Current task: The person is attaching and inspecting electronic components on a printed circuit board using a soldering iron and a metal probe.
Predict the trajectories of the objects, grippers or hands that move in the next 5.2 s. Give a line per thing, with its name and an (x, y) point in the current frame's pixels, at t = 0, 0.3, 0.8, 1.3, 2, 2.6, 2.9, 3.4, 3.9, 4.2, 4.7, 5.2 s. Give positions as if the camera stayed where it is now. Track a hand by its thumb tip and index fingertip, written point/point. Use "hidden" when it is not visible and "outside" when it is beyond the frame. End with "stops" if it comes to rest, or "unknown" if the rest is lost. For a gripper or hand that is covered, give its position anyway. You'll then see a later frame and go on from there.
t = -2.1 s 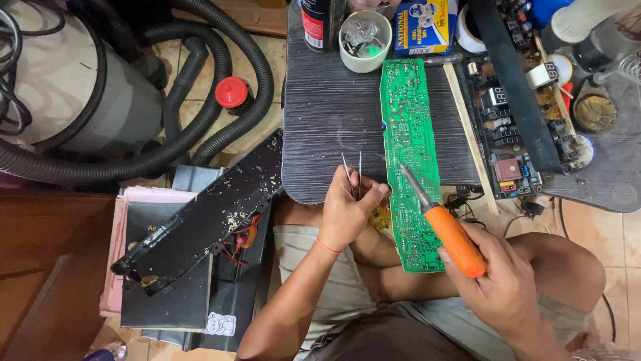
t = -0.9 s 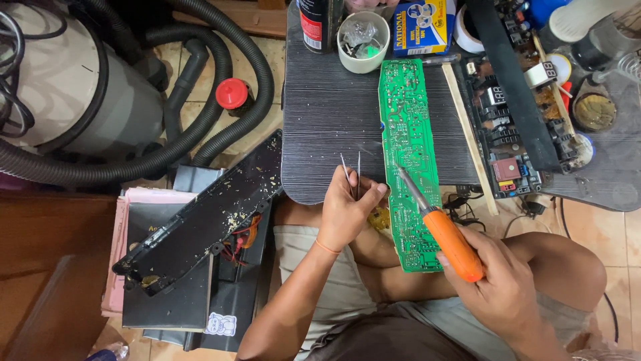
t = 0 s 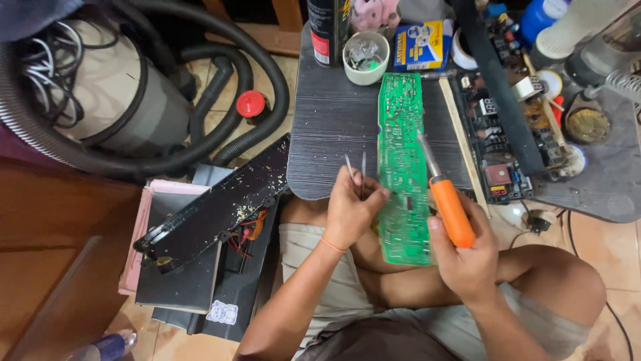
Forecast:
long green and yellow circuit board: (404, 168) (392, 160) (418, 162) (421, 163) (413, 167) stops
orange soldering iron: (446, 198) (462, 201) (484, 183) (460, 162) stops
metal tweezers: (357, 176) (358, 159) (406, 176) (397, 197) (386, 169) (382, 157) (387, 135) (388, 160) (383, 183) stops
left hand: (387, 191)/(358, 185) (369, 176)/(353, 176) (421, 196)/(406, 190) (416, 204)/(396, 204) (402, 172)/(398, 155) (396, 161)/(389, 145) (388, 138)/(393, 135) (395, 159)/(401, 151) (392, 182)/(390, 173) (393, 183)/(391, 176) (395, 179)/(393, 171) (396, 182)/(394, 179)
right hand: (435, 220)/(450, 192) (452, 227)/(464, 205) (453, 210)/(478, 194) (418, 188)/(458, 171) (420, 188)/(454, 170) (420, 190)/(450, 172) (419, 190)/(449, 171) (421, 190)/(448, 175) (424, 189)/(449, 178) (425, 190)/(447, 182) (422, 190)/(448, 175) (421, 189)/(445, 176)

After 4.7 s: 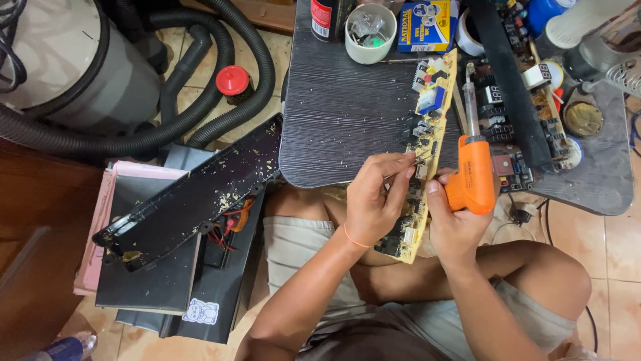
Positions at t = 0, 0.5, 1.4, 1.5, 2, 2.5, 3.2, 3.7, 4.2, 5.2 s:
left hand: (409, 169)/(409, 159) (409, 172)/(409, 169) (405, 183)/(400, 185) stops

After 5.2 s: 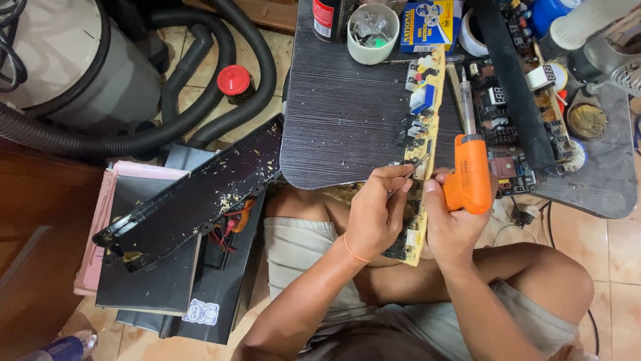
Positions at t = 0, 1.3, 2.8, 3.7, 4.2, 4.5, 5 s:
metal tweezers: (405, 180) (410, 163) (414, 123) (423, 116) (418, 117) (424, 120) (423, 120)
left hand: (405, 183)/(400, 186) (413, 158)/(407, 154) (423, 131)/(426, 120) (429, 125)/(433, 125) (421, 128)/(431, 117) (423, 128)/(436, 116) (421, 133)/(435, 124)

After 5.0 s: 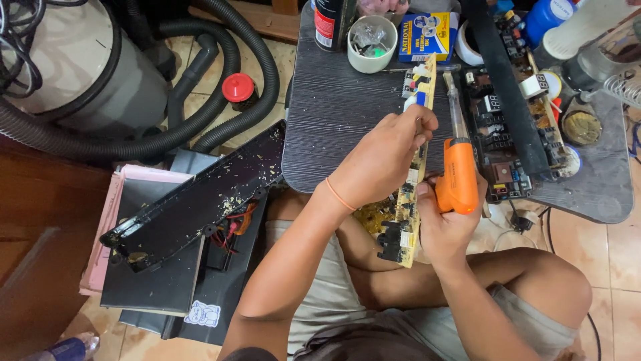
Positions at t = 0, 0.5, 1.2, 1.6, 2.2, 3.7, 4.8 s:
metal tweezers: (419, 125) (408, 140) (387, 161) (385, 166) (394, 176) (402, 175) (389, 157)
left hand: (416, 138)/(430, 129) (416, 149)/(423, 141) (405, 161)/(395, 153) (401, 163)/(390, 158) (409, 171)/(396, 169) (410, 180)/(397, 188) (405, 150)/(397, 152)

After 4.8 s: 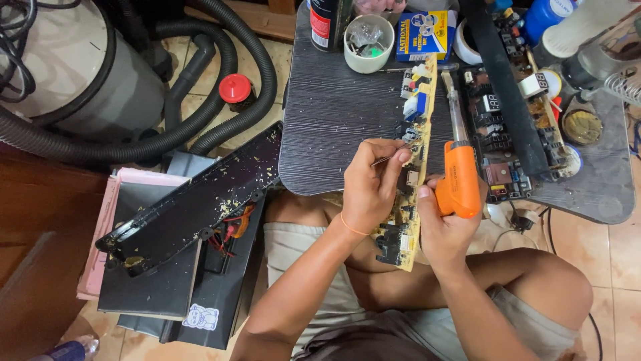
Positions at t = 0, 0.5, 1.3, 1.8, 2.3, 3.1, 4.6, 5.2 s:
long green and yellow circuit board: (414, 162) (414, 163) (415, 163) (414, 162) (415, 162) (407, 161) (390, 159) (419, 173)
orange soldering iron: (460, 163) (462, 164) (463, 164) (462, 164) (463, 163) outside hidden outside
metal tweezers: (387, 159) (385, 156) (384, 167) (380, 165) hidden hidden (317, 225) (408, 222)
left hand: (402, 152)/(394, 154) (400, 152)/(392, 152) (400, 163)/(391, 162) (392, 164)/(384, 161) (388, 228)/(396, 211) (387, 229)/(377, 223) (357, 221)/(355, 224) (473, 248)/(458, 208)
right hand: (421, 188)/(449, 175) (422, 187)/(447, 178) (424, 187)/(448, 178) (422, 188)/(448, 179) (424, 190)/(454, 175) outside (570, 205)/(597, 182) (419, 239)/(418, 239)

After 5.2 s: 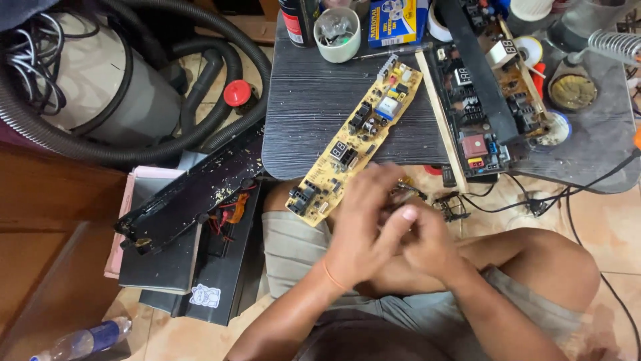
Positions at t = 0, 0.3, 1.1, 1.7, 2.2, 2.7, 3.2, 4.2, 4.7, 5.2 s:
long green and yellow circuit board: (356, 140) (358, 137) (366, 119) (377, 105) (384, 118) (385, 122) (389, 124) (395, 126) (410, 126) (410, 126)
metal tweezers: (380, 198) (424, 195) (434, 192) (442, 161) (440, 181) (447, 192) (441, 194) (451, 192) (453, 197) (457, 199)
left hand: (407, 206)/(400, 172) (371, 181)/(327, 127) (352, 188)/(322, 158) (383, 174)/(335, 119) (386, 184)/(339, 132) (394, 191)/(342, 137) (393, 191)/(340, 133) (390, 193)/(338, 143) (384, 188)/(340, 144) (385, 188)/(342, 144)
right hand: (385, 212)/(386, 213) (412, 196)/(401, 188) (430, 198)/(416, 179) (427, 164)/(435, 150) (416, 182)/(425, 170) (425, 188)/(433, 180) (418, 186)/(420, 185) (432, 190)/(438, 183) (430, 192)/(437, 185) (433, 193)/(441, 187)

